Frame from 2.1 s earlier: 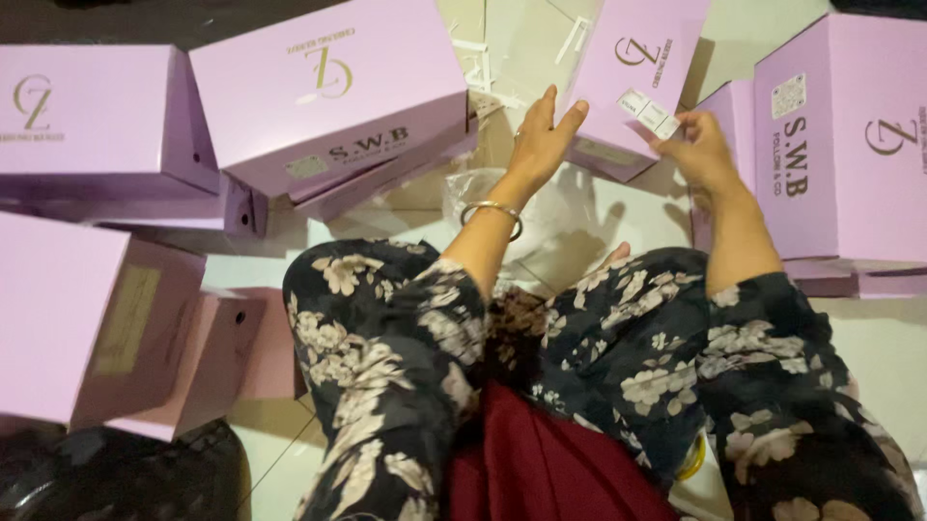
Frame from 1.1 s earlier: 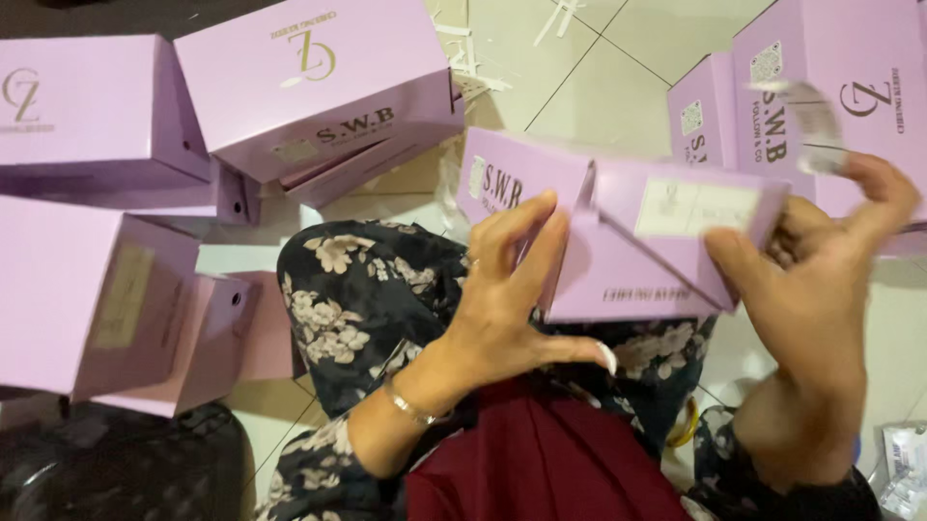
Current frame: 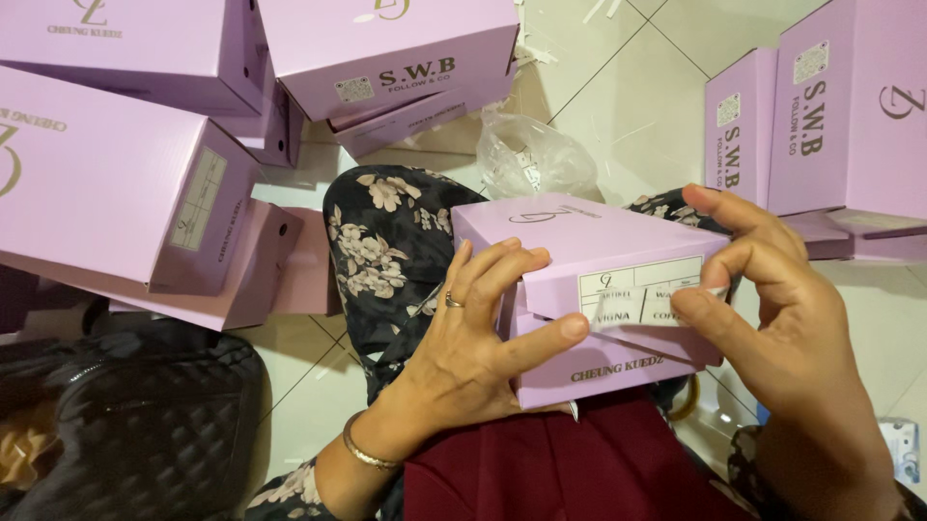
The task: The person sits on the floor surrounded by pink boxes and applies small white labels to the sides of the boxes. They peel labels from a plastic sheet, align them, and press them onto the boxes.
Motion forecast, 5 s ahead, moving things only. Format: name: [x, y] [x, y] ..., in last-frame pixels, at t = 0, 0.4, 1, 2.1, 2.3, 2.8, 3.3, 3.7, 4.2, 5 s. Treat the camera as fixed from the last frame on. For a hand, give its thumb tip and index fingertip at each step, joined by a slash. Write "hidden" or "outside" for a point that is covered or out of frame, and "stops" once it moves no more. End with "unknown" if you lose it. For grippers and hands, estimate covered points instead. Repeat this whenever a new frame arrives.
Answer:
white printed label (COFFE): [645, 307] [645, 299] [646, 301] [643, 305] [642, 305] [637, 304] [633, 308] [626, 309] [618, 310] [615, 306]
left hand: [571, 398]/[586, 323] [579, 387]/[606, 335] [577, 383]/[609, 337] [547, 362]/[611, 346] [566, 373]/[602, 335] [563, 371]/[588, 328] [564, 375]/[586, 331] [557, 370]/[584, 330] [551, 381]/[573, 334] [554, 385]/[563, 308]
right hand: [676, 301]/[704, 305] [667, 296]/[697, 301] [655, 301]/[697, 295] [630, 309]/[691, 299] [626, 308]/[692, 300] [653, 300]/[687, 292] [658, 306]/[685, 299] [651, 305]/[677, 294] [671, 299]/[706, 255] [681, 306]/[684, 248]

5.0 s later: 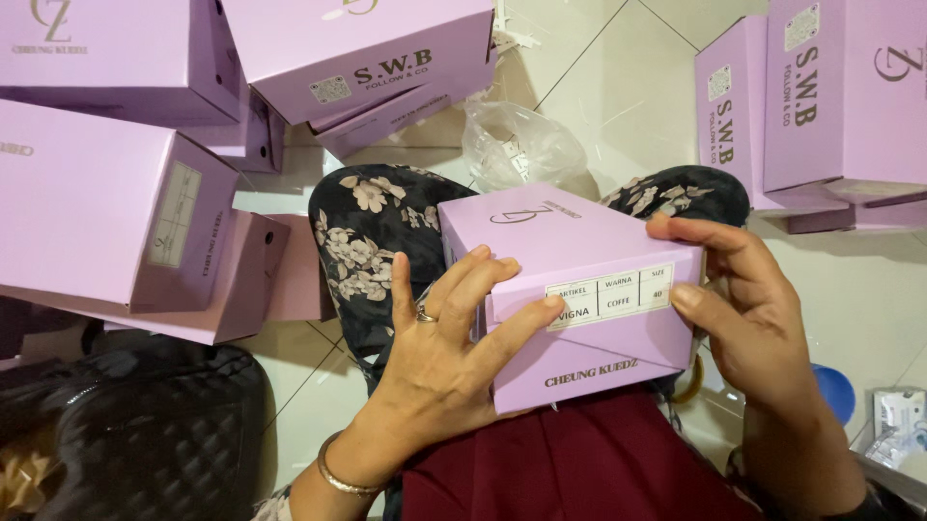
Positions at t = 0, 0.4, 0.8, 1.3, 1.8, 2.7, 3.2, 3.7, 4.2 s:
pink shoe box: [571, 282] [570, 283] [570, 281] [567, 280] [569, 284] [598, 213] [607, 149] outside outside
white printed label (COFFE): [610, 295] [605, 284] [617, 284] [598, 277] [607, 300] [665, 341] hidden hidden hidden
left hand: [553, 378]/[555, 301] [550, 375]/[543, 286] [548, 364]/[558, 303] [537, 383]/[541, 312] [536, 374]/[542, 301] [552, 372]/[588, 417] [622, 337]/[698, 381] [585, 303]/[627, 243] [470, 283]/[437, 210]
right hand: [677, 290]/[677, 231] [667, 250]/[658, 215] [617, 252]/[627, 202] [670, 248]/[667, 197] [626, 295]/[638, 208] [866, 310]/[725, 224] [751, 268]/[688, 243] outside outside

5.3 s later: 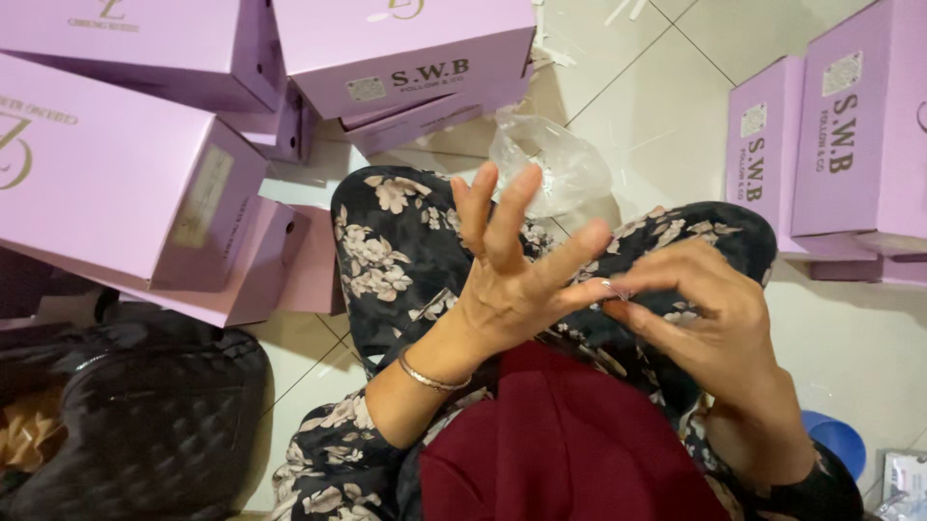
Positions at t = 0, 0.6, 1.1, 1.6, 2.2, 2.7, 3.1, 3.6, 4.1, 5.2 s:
pink shoe box with white oval spot: [406, 41] [406, 41] [406, 41] [406, 41] [412, 35] outside outside outside outside outside
pink shoe box: [437, 119] [437, 119] [437, 119] [437, 119] [439, 130] [502, 106] [622, 102] [613, 103] [616, 103] [595, 93]
pink shoe box: [138, 43] [138, 43] [138, 43] [138, 43] [138, 43] [138, 43] [138, 43] [138, 43] [133, 29] [344, 10]
pink shoe box: [264, 130] [264, 130] [264, 130] [264, 130] [264, 130] [264, 130] [264, 130] [214, 112] [224, 125] [360, 93]
left hand: [614, 284]/[611, 233] [601, 350]/[619, 320] [560, 272]/[565, 271] [519, 168]/[518, 153] [266, 67]/[310, 78] [375, 49]/[388, 58] [519, 24]/[527, 44] [283, 140]/[233, 157] [240, 126]/[220, 156] [423, 95]/[391, 118]
right hand: [615, 310]/[621, 279] [641, 254]/[635, 264] [650, 261]/[634, 263] [607, 151]/[619, 159] [569, 47]/[563, 42] outside/[598, 24] [759, 18]/[716, 45] [750, 22]/outside [741, 49]/outside [738, 37]/[741, 3]

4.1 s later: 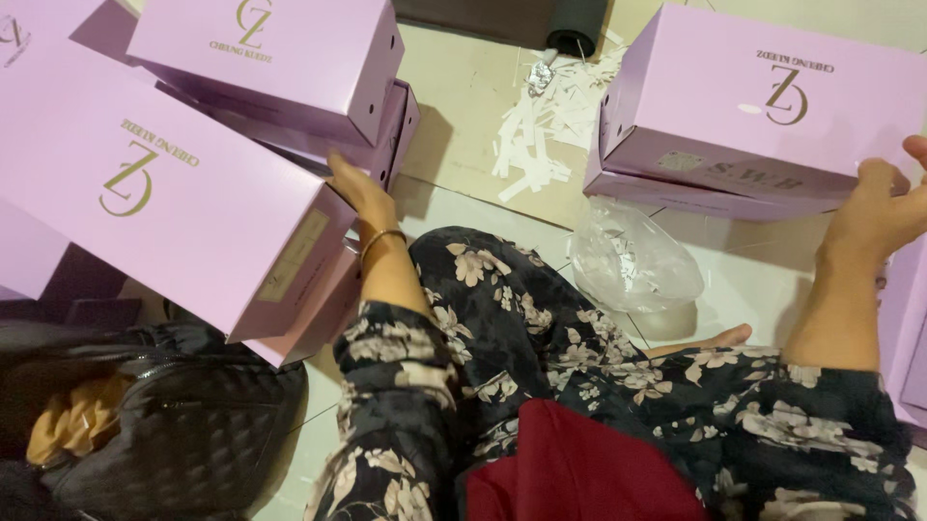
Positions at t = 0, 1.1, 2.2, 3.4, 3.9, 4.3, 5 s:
pink shoe box: [717, 197] [703, 167] stops
pink shoe box: [264, 61] [453, 51] [485, 44] stops
pink shoe box: [319, 145] [451, 130] [460, 129] stops
left hand: [329, 137]/[303, 158] [508, 136]/[471, 150] [687, 249]/[682, 237] [595, 211]/[585, 206] [577, 211]/[593, 190] [586, 201]/[590, 183] [631, 223]/[629, 225]
right hand: [869, 162]/[925, 119] [869, 151]/[882, 116] [709, 240]/[688, 242] [620, 272]/[622, 265] [621, 297]/[628, 269] [644, 269]/[638, 258] [669, 249]/[659, 240]

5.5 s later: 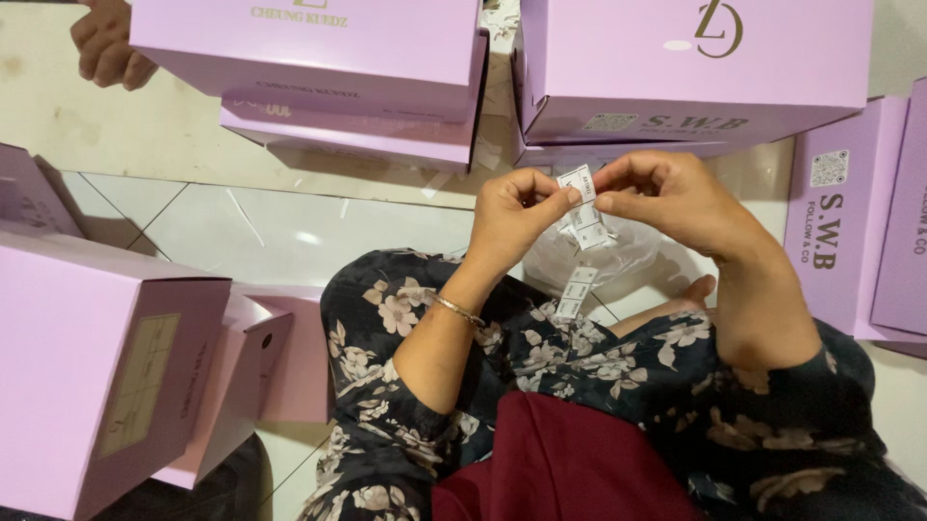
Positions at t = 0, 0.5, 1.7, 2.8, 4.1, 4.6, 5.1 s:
white printed label (HITAM): [584, 207] [615, 201] [605, 180] [685, 155] [614, 151] [605, 153] [621, 159]
left hand: [572, 195]/[567, 198] [600, 261]/[597, 229] [568, 224]/[576, 223] [610, 220]/[594, 169] [606, 224]/[593, 182] [608, 224]/[593, 190] outside
right hand: [598, 206]/[590, 189] [619, 183]/[621, 174] [675, 152]/[651, 144] [669, 164]/[752, 66] [625, 223]/[638, 218] [626, 217]/[634, 216] [679, 203]/[668, 214]

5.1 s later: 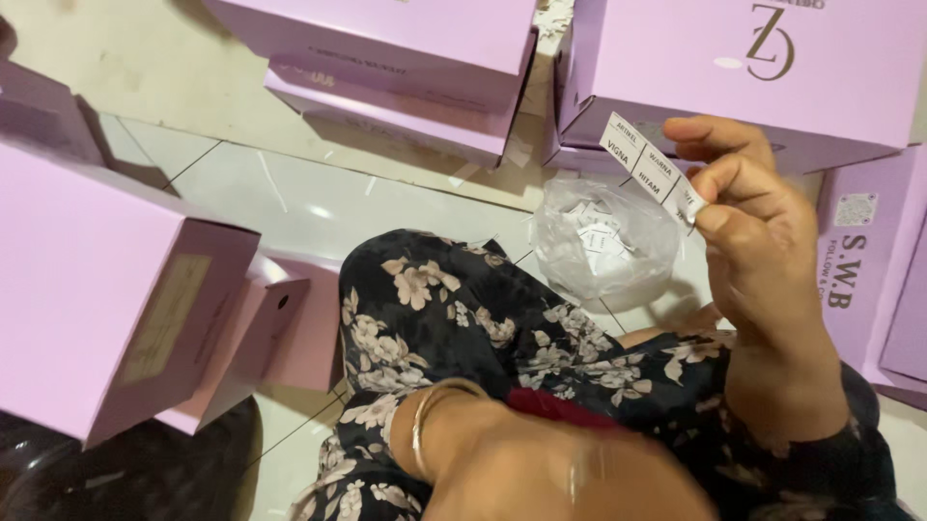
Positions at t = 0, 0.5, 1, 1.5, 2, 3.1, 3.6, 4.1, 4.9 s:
white printed label (HITAM): [653, 169] [649, 166] [653, 161] [629, 167] [641, 146] [625, 205] [622, 191] [616, 187] [651, 218]
right hand: [705, 219]/[693, 229] [702, 203]/[687, 206] [699, 189]/[687, 196] [668, 197]/[661, 204] [647, 203]/[651, 205] [631, 231]/[636, 223] [662, 202]/[643, 185] [630, 190]/[640, 179] [703, 152]/[713, 147]

